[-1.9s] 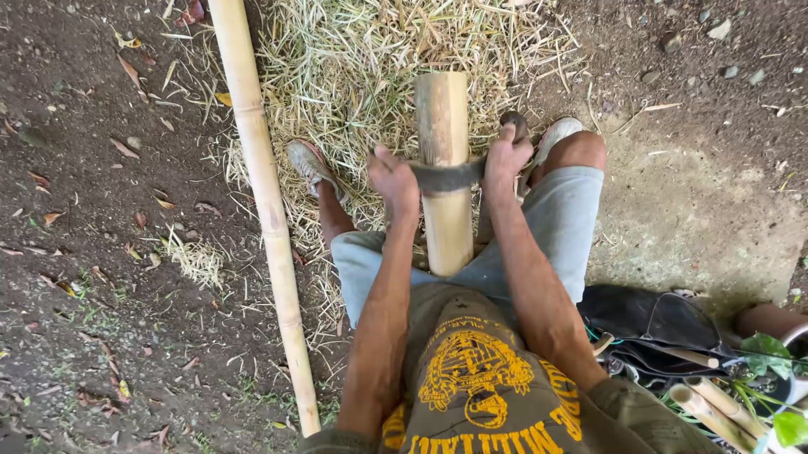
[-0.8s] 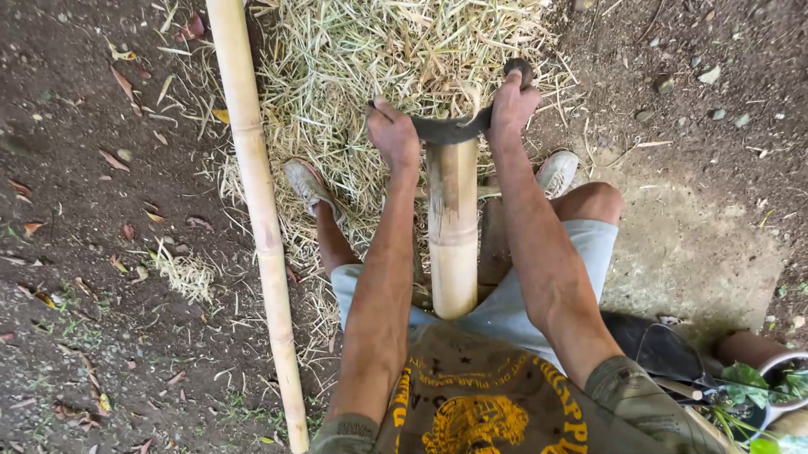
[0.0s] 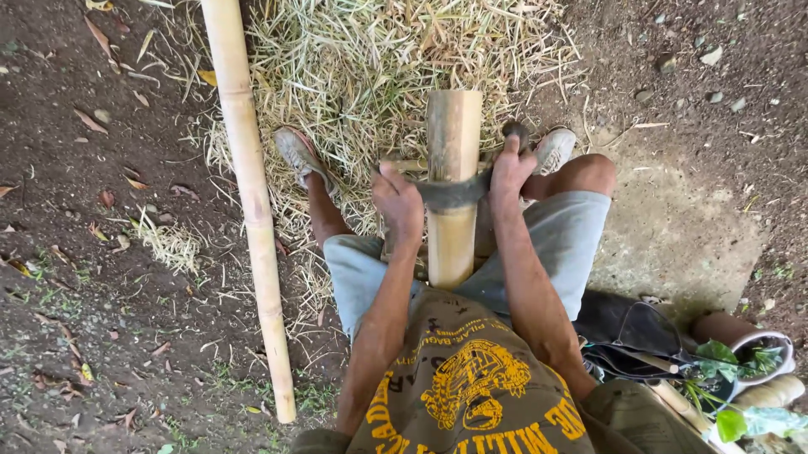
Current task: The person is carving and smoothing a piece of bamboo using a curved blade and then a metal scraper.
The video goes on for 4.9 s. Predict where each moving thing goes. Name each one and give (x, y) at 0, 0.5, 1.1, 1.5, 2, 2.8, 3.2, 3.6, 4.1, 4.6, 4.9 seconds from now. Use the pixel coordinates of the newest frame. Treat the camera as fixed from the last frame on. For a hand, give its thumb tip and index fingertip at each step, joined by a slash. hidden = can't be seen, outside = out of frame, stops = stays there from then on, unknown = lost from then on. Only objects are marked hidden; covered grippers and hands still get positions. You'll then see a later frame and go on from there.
curved dark blade with handle: (452, 195) (449, 199) (450, 179) (451, 181) (458, 103) (454, 188) (454, 155) (457, 88) (454, 188) (458, 155) (459, 143)
left hand: (386, 165)/(402, 176) (383, 167)/(400, 177) (377, 141)/(395, 153) (375, 147)/(391, 162) (379, 60)/(397, 76) (377, 154)/(394, 160) (375, 118)/(394, 130) (375, 50)/(393, 66) (382, 157)/(395, 172) (380, 125)/(398, 142) (377, 108)/(397, 123)
right hand: (513, 133)/(503, 144) (508, 139)/(502, 144) (515, 124)/(504, 132) (513, 128)/(505, 135) (529, 47)/(519, 57) (517, 130)/(513, 134) (523, 95)/(513, 105) (529, 32)/(523, 45) (520, 128)/(512, 135) (525, 96)/(521, 106) (528, 74)/(525, 83)

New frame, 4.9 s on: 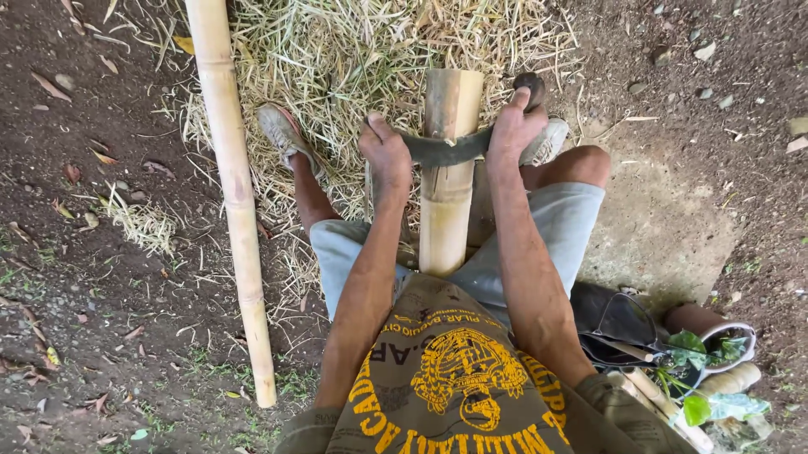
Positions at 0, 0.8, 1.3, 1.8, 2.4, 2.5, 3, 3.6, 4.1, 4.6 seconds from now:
curved dark blade with handle: (454, 151) (459, 163) (459, 204) (456, 183) (461, 196) (462, 185) (465, 157) (468, 82) (471, 93) (461, 190)
left hand: (373, 112)/(393, 128) (380, 123)/(401, 140) (380, 171)/(393, 178) (373, 148)/(393, 158) (378, 168)/(396, 179) (382, 153)/(397, 161) (380, 118)/(398, 135) (383, 38)/(400, 50) (382, 44)/(400, 60) (383, 160)/(399, 174)
right hand: (526, 86)/(521, 94) (528, 110)/(520, 110) (522, 150)/(520, 149) (526, 122)/(524, 124) (525, 135)/(521, 136) (530, 123)/(524, 128) (534, 88)/(526, 101) (543, 22)/(534, 31) (543, 39)/(537, 43) (523, 126)/(522, 130)

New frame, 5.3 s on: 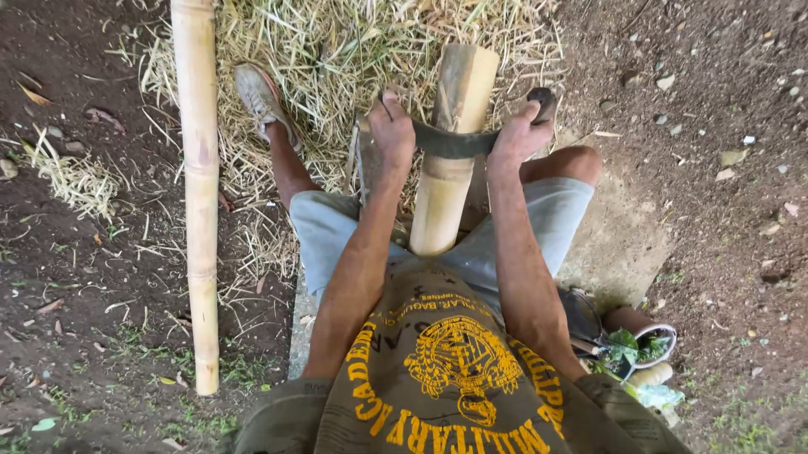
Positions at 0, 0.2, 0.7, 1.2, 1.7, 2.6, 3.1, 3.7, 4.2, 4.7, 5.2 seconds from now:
curved dark blade with handle: (462, 146) (462, 161) (478, 101) (476, 131) (477, 151) (489, 80) (471, 165) (483, 127) (490, 83) (471, 166) (475, 120)
left hand: (387, 95)/(403, 109) (390, 109)/(405, 122) (402, 39)/(416, 54) (396, 87)/(412, 96) (398, 100)/(413, 117) (407, 29)/(424, 47) (400, 119)/(414, 132) (402, 74)/(420, 92) (406, 33)/(423, 52) (396, 124)/(411, 139) (395, 80)/(410, 92)
right hand: (535, 107)/(526, 106) (534, 126)/(525, 127) (560, 57)/(546, 62) (556, 80)/(552, 81) (552, 103)/(544, 108) (574, 37)/(572, 41) (542, 119)/(540, 118) (562, 73)/(560, 82) (577, 32)/(574, 40) (552, 114)/(537, 125) (564, 51)/(551, 55)

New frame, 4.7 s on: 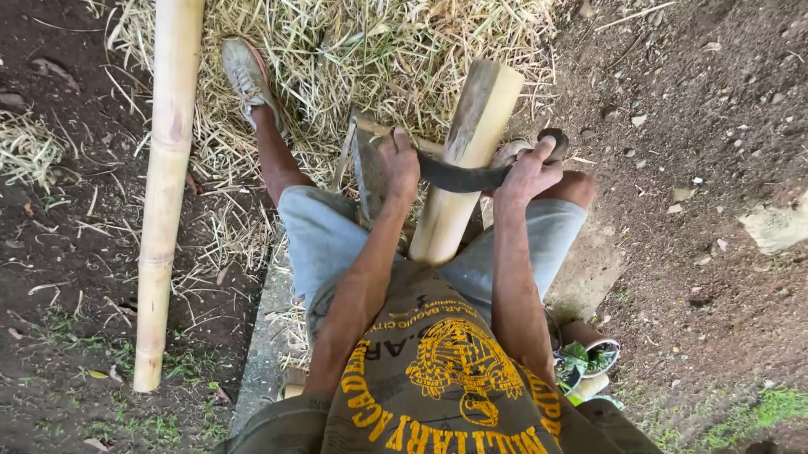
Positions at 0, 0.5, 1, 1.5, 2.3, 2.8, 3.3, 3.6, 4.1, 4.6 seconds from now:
curved dark blade with handle: (468, 180) (478, 136) (503, 83) (501, 144) (449, 199) (457, 172) (469, 135) (478, 122) (445, 225) (449, 205)
short thick bamboo piece: (463, 160) (463, 160) (463, 160) (458, 206) (466, 210) stops
left hand: (397, 131)/(410, 147) (402, 87)/(415, 101) (442, 107)/(448, 125) (490, 199)/(457, 156) (407, 154)/(403, 160) (410, 118)/(411, 130) (424, 75)/(433, 89) (442, 59)/(448, 67) (389, 181)/(393, 190) (395, 159)/(404, 173)
right hand: (551, 140)/(535, 148) (570, 82)/(555, 83) (594, 54)/(578, 51) (571, 141)/(560, 132) (516, 162)/(503, 161) (532, 130)/(516, 132) (548, 98)/(529, 101) (546, 96)/(531, 95) (523, 182)/(512, 178) (525, 166)/(512, 163)

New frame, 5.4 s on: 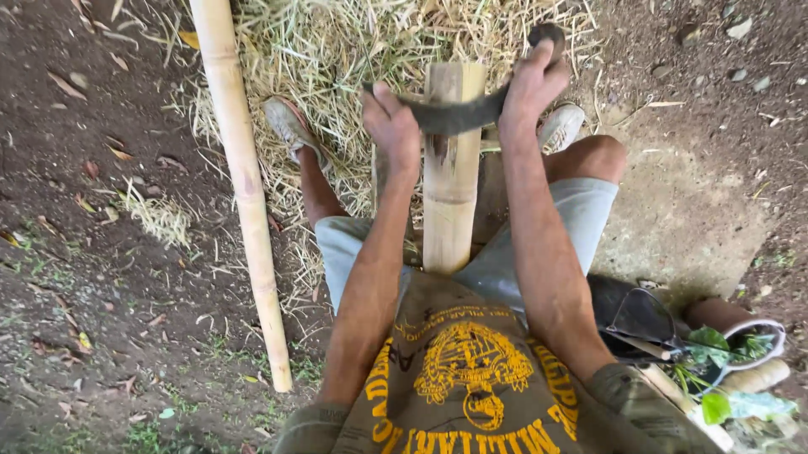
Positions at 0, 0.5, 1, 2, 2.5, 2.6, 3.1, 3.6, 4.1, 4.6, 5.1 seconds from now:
curved dark blade with handle: (462, 116) (461, 183) (463, 103) (462, 107) (461, 193) (462, 189) (463, 165) (474, 108) (476, 80) (472, 179) (477, 175)
left hand: (379, 85)/(397, 95) (383, 154)/(397, 164) (377, 74)/(394, 81) (380, 84)/(395, 88) (384, 168)/(380, 159) (384, 166)/(382, 158) (380, 140)/(398, 146) (385, 81)/(393, 81) (393, 55)/(409, 58) (390, 157)/(406, 163) (396, 140)/(409, 143)
right hand: (546, 45)/(533, 46) (538, 111)/(527, 111) (544, 25)/(530, 33) (541, 43)/(526, 48) (536, 125)/(528, 126) (537, 121)/(528, 123) (543, 87)/(530, 95) (569, 25)/(547, 38) outside/(551, 5) (548, 111)/(542, 115) (553, 101)/(539, 101)

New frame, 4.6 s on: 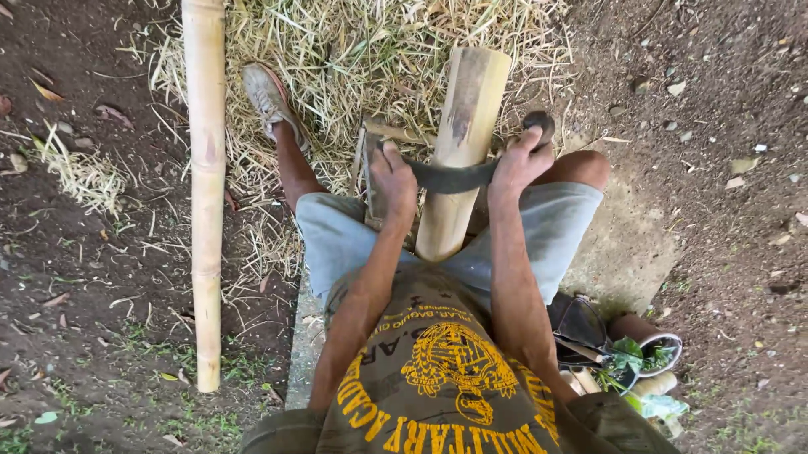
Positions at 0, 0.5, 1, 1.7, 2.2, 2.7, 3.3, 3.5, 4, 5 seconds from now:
curved dark blade with handle: (460, 179) (464, 176) (478, 61) (485, 81) (467, 160) (480, 108) (494, 41) (486, 68) (472, 153) (490, 49)
left hand: (386, 144)/(398, 154) (391, 130)/(400, 135) (402, 27)/(416, 41) (405, 38)/(419, 50) (395, 130)/(407, 137) (401, 73)/(415, 85) outside/(426, 13) (407, 28)/(420, 33) (405, 121)/(416, 133) (417, 16)/(422, 30)
right hand: (537, 127)/(528, 130) (544, 118)/(529, 118) (570, 1)/(553, 14) (574, 21)/(559, 24) (545, 104)/(539, 109) (564, 41)/(551, 46) outside (576, 2)/(570, 8) (550, 98)/(548, 100) outside

